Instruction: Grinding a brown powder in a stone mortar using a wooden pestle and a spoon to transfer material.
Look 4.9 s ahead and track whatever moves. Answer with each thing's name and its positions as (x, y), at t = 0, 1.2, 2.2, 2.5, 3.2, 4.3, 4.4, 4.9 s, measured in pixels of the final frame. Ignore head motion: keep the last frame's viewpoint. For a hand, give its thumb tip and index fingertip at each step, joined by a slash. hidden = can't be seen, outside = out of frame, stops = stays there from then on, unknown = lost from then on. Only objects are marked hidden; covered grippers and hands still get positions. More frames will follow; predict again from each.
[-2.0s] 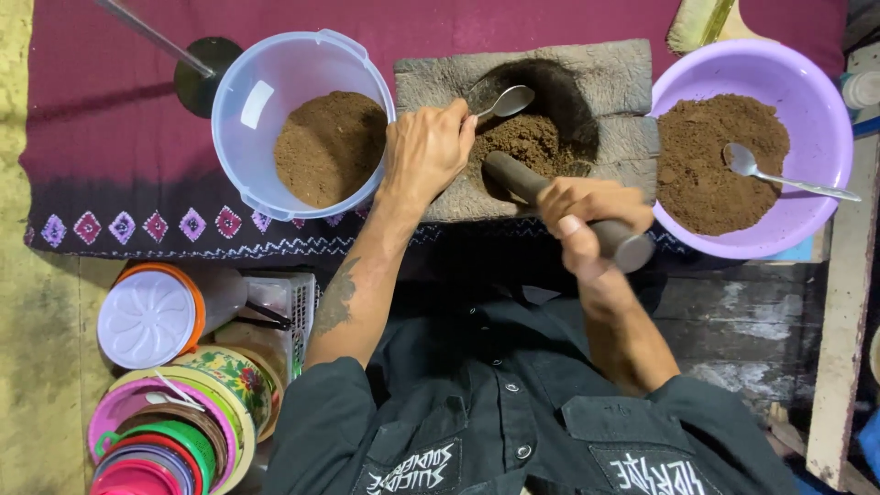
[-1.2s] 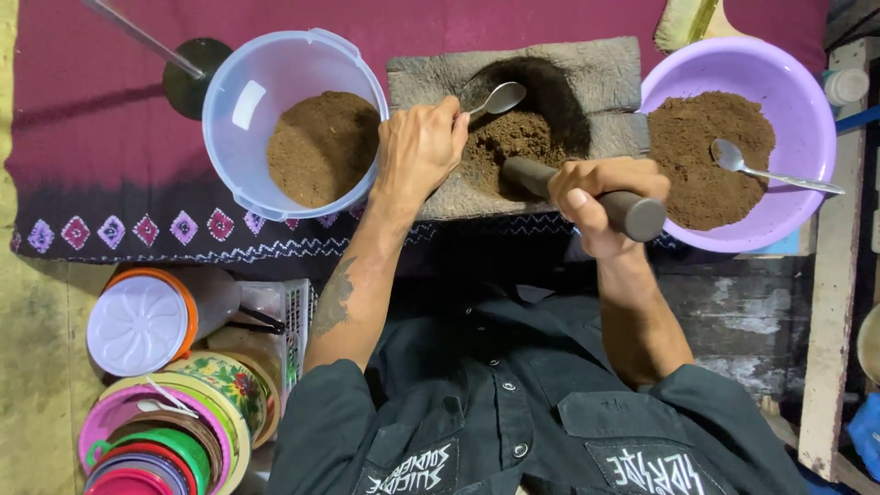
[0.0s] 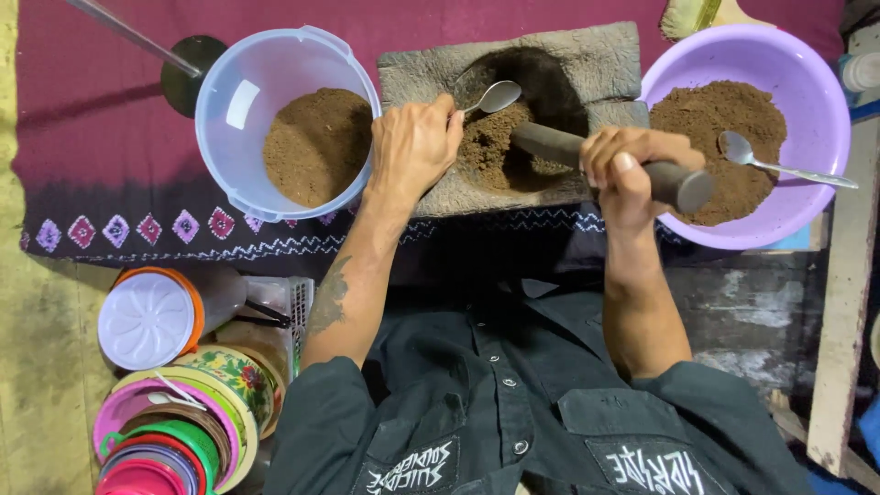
dark cylindrical pestle: (605, 161) (587, 236) (648, 223) (651, 212) (580, 192) (626, 226) (582, 214) (593, 214)
small metal spoon: (478, 106) (479, 107) (481, 126) (494, 141) (475, 118) stops
left hand: (460, 119)/(445, 127) (458, 110)/(443, 127) (457, 116)/(441, 144) (456, 127)/(461, 158) (459, 124)/(442, 136) stops
right hand: (618, 159)/(616, 184) (565, 261)/(588, 285) (644, 254)/(657, 268) (643, 218)/(665, 251) (565, 197)/(582, 225) (600, 237)/(625, 268) (548, 221)/(575, 252) (575, 229)/(598, 255)

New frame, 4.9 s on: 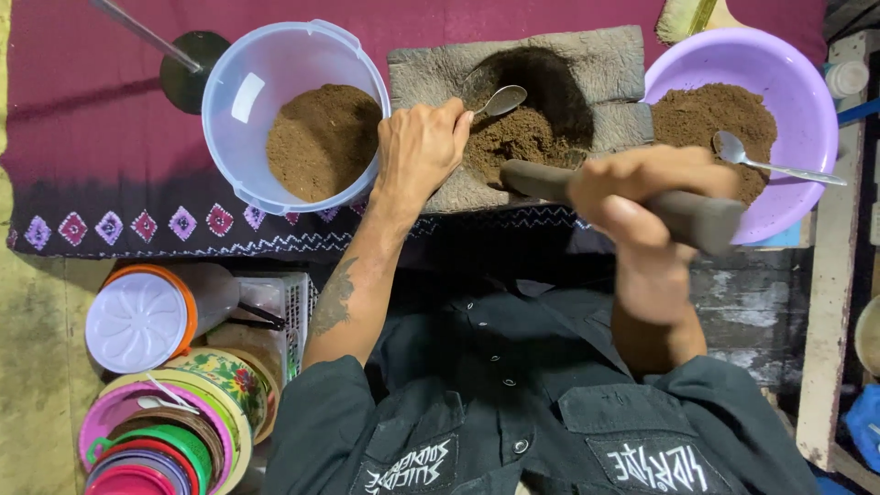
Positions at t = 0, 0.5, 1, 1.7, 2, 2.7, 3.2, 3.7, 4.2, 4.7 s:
dark cylindrical pestle: (612, 197) (543, 196) (619, 184) (595, 194) (535, 189) (519, 188) (534, 191) (444, 181) (430, 189) (422, 183)
small metal spoon: (483, 113) (484, 112) (485, 111) (485, 112) (486, 114) (501, 125) (601, 118) (562, 83) (563, 86) (574, 101)
left hand: (469, 118)/(452, 131) (470, 120)/(453, 133) (469, 114)/(451, 131) (469, 119)/(450, 129) (469, 123)/(451, 133) (513, 127)/(506, 115) (574, 195)/(552, 205) (460, 171)/(443, 199) (442, 178)/(425, 205) (425, 170)/(409, 193)
right hand: (599, 208)/(618, 237) (520, 204)/(536, 227) (617, 188)/(633, 218) (580, 190)/(594, 227) (510, 197)/(521, 222) (527, 140)/(514, 116) (608, 115)/(604, 106) (575, 93)/(561, 77) (573, 93)/(560, 77) (580, 97)/(580, 91)

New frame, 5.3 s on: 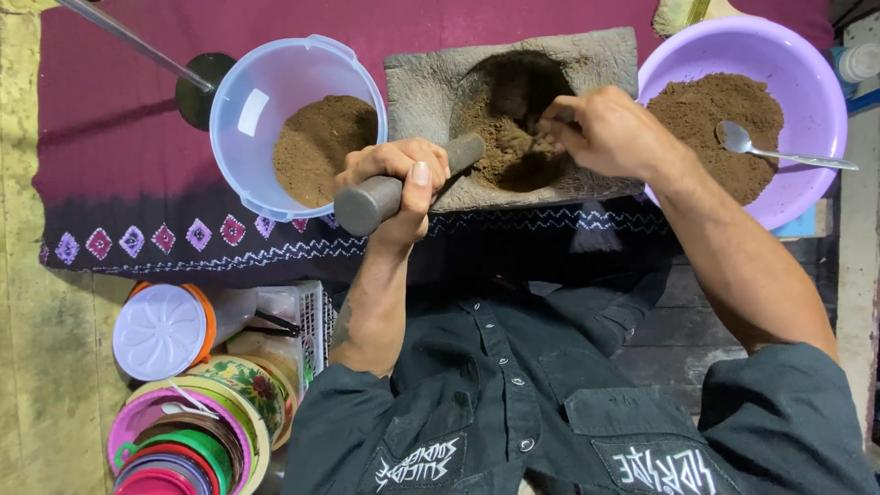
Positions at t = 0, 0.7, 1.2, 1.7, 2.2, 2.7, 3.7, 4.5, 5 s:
dark cylindrical pestle: (415, 177) (410, 174) (380, 192) (390, 153) (448, 139) (438, 178) (448, 166) (465, 177) (455, 188)
small metal spoon: (553, 129) (565, 109) (569, 137) (564, 136) (570, 132) (566, 134) (569, 134) (567, 134) (576, 109)
left hand: (432, 162)/(418, 192) (425, 157)/(408, 186) (361, 185)/(360, 223) (391, 114)/(378, 155) (445, 101)/(441, 147) (456, 152)/(438, 201) (462, 150)/(449, 186) (486, 159)/(468, 200) (474, 180)/(461, 213)
right hand: (565, 123)/(550, 129) (571, 105)/(577, 124) (579, 131)/(571, 134) (581, 125)/(572, 129) (584, 122)/(575, 128) (583, 125)/(575, 129) (586, 123)/(577, 128) (586, 122)/(574, 125) (598, 106)/(598, 107)

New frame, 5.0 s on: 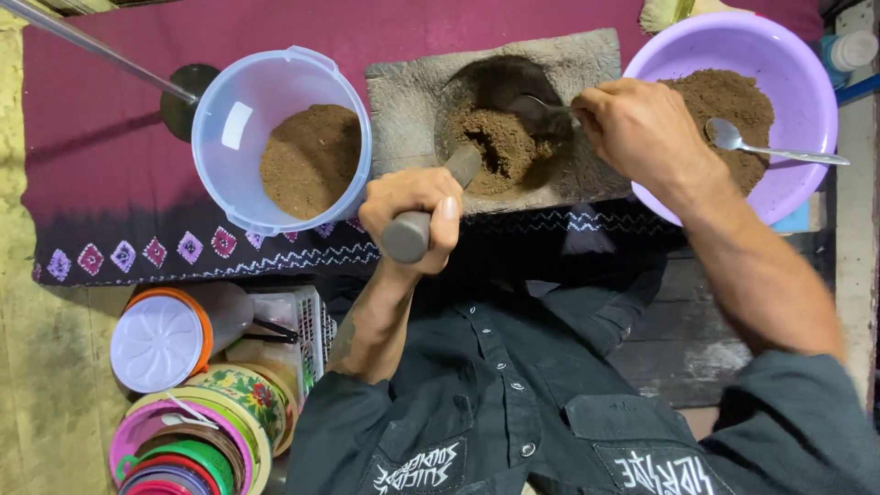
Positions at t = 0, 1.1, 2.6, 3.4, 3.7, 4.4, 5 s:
dark cylindrical pestle: (437, 198) (411, 217) (430, 198) (448, 215) (456, 180) (456, 178) (426, 218)
small metal spoon: (561, 110) (539, 100) (525, 114) (526, 114) (523, 111) (527, 111) (518, 103)
left hand: (453, 193)/(443, 226) (419, 225)/(408, 252) (443, 188)/(431, 227) (470, 213)/(456, 251) (467, 178)/(457, 209) (467, 176)/(459, 207) (440, 231)/(430, 260)
right hand: (583, 107)/(584, 107) (553, 106)/(576, 100) (547, 112)/(568, 116) (547, 115)/(568, 117) (546, 113)/(568, 117) (551, 110)/(573, 117) (578, 102)/(526, 82)

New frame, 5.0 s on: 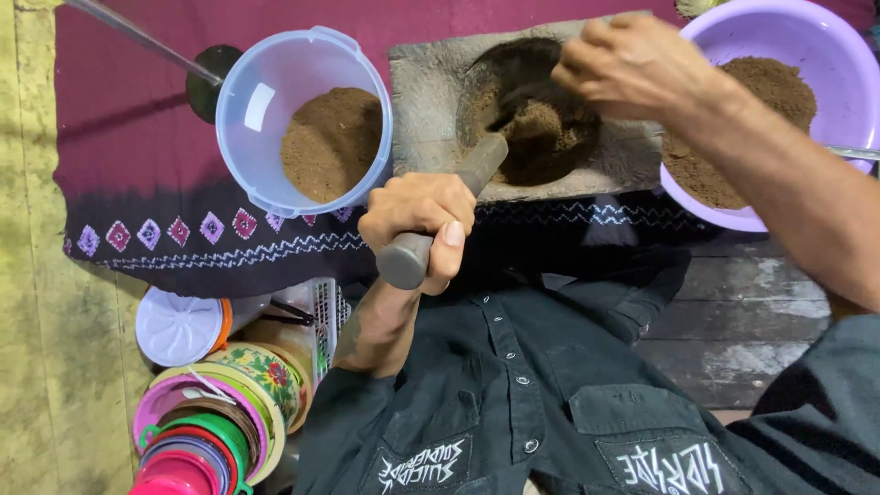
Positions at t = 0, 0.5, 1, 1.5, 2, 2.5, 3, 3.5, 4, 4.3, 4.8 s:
dark cylindrical pestle: (450, 203) (438, 208) (440, 210) (444, 211) (439, 211) (451, 192) (460, 179) (484, 164) (454, 181) (488, 175) (492, 187)
small metal spoon: (543, 91) (555, 111) (549, 98) (550, 88) (551, 100) (554, 80) stops
left hand: (463, 217)/(452, 247) (449, 223)/(438, 250) (443, 225)/(433, 250) (448, 226)/(439, 253) (445, 225)/(437, 250) (472, 199)/(453, 236) (472, 168)/(460, 201) (496, 164)/(485, 192) (469, 176)/(447, 216) (509, 175)/(504, 204) (505, 184)/(487, 217)
right hand: (607, 90)/(553, 68) (574, 119)/(605, 134) (585, 93)/(577, 77) (587, 80)/(577, 59) (562, 101)/(602, 94) (571, 85)/(606, 91) stops

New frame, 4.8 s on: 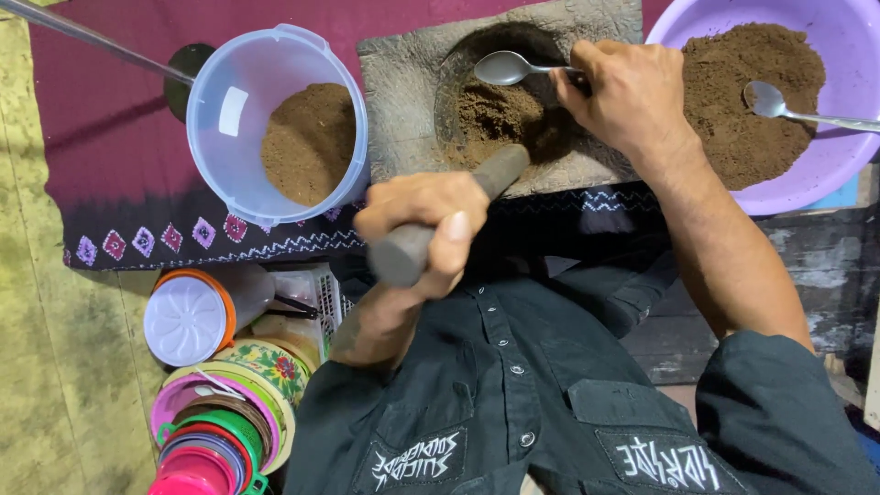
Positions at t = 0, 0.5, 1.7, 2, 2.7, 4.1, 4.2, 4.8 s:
dark cylindrical pestle: (459, 206) (461, 205) (418, 208) (415, 207) (396, 208) (450, 160) (441, 166) (454, 181)
left hand: (471, 205)/(457, 236) (487, 211)/(476, 242) (424, 221)/(415, 247) (416, 220)/(405, 246) (391, 218)/(391, 248) (462, 149)/(453, 186) (455, 153)/(448, 185) (471, 173)/(460, 207)
right hand: (554, 70)/(594, 78) (555, 69)/(593, 78) (548, 114)/(586, 132) (555, 74)/(591, 72) (549, 128)/(566, 144) (553, 73)/(589, 78) stops

